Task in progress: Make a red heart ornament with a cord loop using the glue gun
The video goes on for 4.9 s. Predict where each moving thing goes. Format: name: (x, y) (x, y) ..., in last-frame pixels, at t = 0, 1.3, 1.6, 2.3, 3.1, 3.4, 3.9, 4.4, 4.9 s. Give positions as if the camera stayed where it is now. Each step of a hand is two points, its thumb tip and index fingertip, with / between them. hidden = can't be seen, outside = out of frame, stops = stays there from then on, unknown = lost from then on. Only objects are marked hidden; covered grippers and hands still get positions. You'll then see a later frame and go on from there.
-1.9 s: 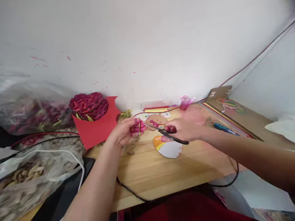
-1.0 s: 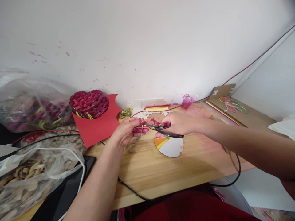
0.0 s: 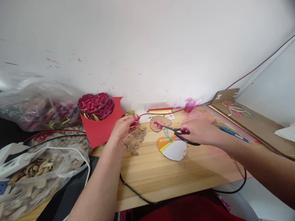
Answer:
black-handled scissors: (178, 133) hidden hidden hidden (205, 139) stops
piece of yellow-green cord: (138, 123) (131, 122) (131, 123) (130, 123) (158, 129) (169, 131) (170, 130) (169, 129) (168, 127)
left hand: (140, 117)/(137, 117) (123, 110)/(124, 111) (126, 113)/(128, 113) (120, 111)/(125, 112) (156, 116)/(161, 118) (169, 120)/(169, 118) (171, 129)/(170, 128) (175, 131)/(170, 131) (173, 130)/(169, 131)
right hand: (175, 134)/(189, 138) (131, 96)/(126, 97) (130, 111)/(123, 108) (132, 100)/(130, 102) unknown

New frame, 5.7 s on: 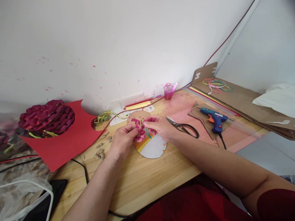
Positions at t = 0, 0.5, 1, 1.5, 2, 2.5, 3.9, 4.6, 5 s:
piece of yellow-green cord: (141, 124) (141, 123) (141, 125) (142, 124) (143, 122) stops
left hand: (145, 127)/(143, 128) (144, 127)/(142, 128) (142, 129)/(142, 130) (141, 128)/(142, 130) (143, 130)/(143, 132) stops
right hand: (142, 123)/(143, 124) (144, 120)/(146, 120) (143, 123)/(143, 124) (143, 120)/(146, 128) (144, 123)/(145, 123) (145, 123)/(146, 124) (147, 118)/(149, 118) (150, 117)/(147, 115) (151, 117)/(146, 115)

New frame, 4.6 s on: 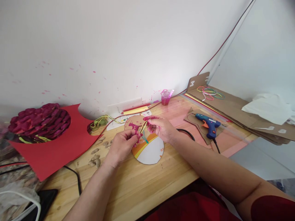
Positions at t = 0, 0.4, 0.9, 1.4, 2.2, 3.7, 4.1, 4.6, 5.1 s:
piece of yellow-green cord: (143, 126) (143, 126) (143, 127) (143, 127) (141, 131) (141, 132) (134, 127) (136, 131) (136, 131)
left hand: (142, 135)/(140, 139) (141, 135)/(140, 138) (141, 134)/(140, 137) (141, 135)/(140, 137) (141, 136)/(139, 139) (141, 135)/(140, 138) (135, 128)/(135, 129) (139, 131)/(140, 131) (134, 130)/(137, 129)
right hand: (148, 122)/(145, 120) (148, 122)/(143, 120) (148, 122)/(144, 121) (149, 121)/(144, 120) (143, 123)/(143, 125) (156, 109)/(160, 107) (143, 126)/(144, 123) (139, 128)/(140, 127) (142, 124)/(142, 123)

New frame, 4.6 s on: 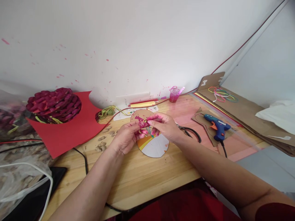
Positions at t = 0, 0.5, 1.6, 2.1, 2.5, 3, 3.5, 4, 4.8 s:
piece of yellow-green cord: (143, 123) (144, 123) (148, 127) (150, 129) (150, 128) (149, 127) (150, 129) stops
left hand: (147, 124)/(147, 124) (142, 122)/(145, 122) (148, 130)/(151, 134) (149, 126)/(150, 127) (148, 120)/(149, 123) (154, 131)/(156, 131) (154, 132)/(156, 134) (155, 133)/(156, 136) (157, 135)/(155, 137)

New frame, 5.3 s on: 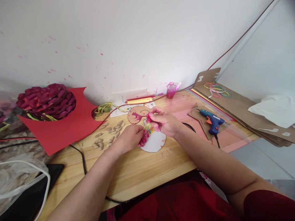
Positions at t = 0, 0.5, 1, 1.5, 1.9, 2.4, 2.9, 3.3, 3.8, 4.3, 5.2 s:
piece of yellow-green cord: (147, 126) (150, 129) (150, 135) (150, 136) (153, 125) (144, 127) (147, 127) (147, 121) (143, 118) (143, 120) (148, 119)
left hand: (148, 133)/(146, 140) (150, 130)/(151, 129) (153, 127)/(157, 133) (157, 132)/(155, 138) (151, 130)/(150, 129) (149, 118)/(149, 121) (152, 125)/(151, 126) (155, 127)/(152, 127) (148, 120)/(144, 120) (146, 119)/(142, 118) (150, 122)/(147, 123)
right hand: (149, 115)/(152, 115) (150, 114)/(155, 114) (148, 117)/(152, 117) (149, 116)/(153, 116) (155, 110)/(159, 111) (143, 124)/(147, 124) (149, 114)/(152, 115) (150, 113)/(152, 115) (156, 105)/(155, 111) (139, 128)/(142, 132) (149, 111)/(148, 116)

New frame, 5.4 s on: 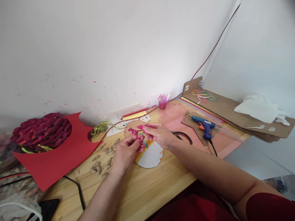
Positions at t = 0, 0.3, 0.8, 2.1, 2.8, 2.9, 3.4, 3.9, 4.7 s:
left hand: (144, 138)/(143, 138) (145, 138)/(143, 139) (145, 138)/(143, 140) (139, 135)/(137, 135) (140, 136)/(138, 137) (139, 136)/(137, 137) (139, 135)/(137, 138) (141, 135)/(139, 138) (142, 137)/(140, 140)
right hand: (142, 128)/(142, 131) (143, 126)/(142, 129) (144, 125)/(142, 126) (148, 117)/(149, 124) (142, 128)/(145, 129) (143, 126)/(146, 128) (145, 125)/(147, 126) (141, 130)/(142, 131) (141, 133)/(141, 134)

